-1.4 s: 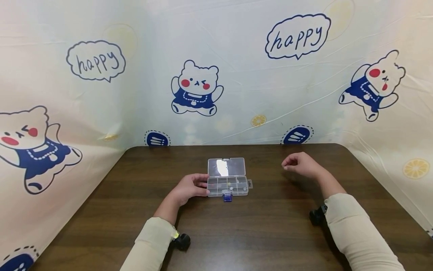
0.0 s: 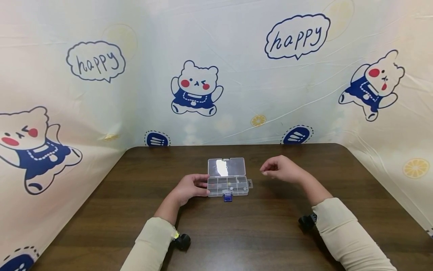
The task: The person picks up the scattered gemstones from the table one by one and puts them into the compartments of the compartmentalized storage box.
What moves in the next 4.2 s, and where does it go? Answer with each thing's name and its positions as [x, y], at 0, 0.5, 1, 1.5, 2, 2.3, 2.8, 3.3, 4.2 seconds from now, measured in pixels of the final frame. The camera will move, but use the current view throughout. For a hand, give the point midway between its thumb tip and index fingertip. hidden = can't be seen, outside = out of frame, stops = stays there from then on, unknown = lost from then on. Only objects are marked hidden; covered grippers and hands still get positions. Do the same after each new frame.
small pale gemstone: [265, 173] [259, 174] [252, 173] [242, 173] [234, 176] [229, 181] [220, 184] [215, 185] hidden
right hand: [257, 174] [251, 175] [244, 174] [235, 174] [226, 176] [221, 181] [212, 185] [207, 187] unknown

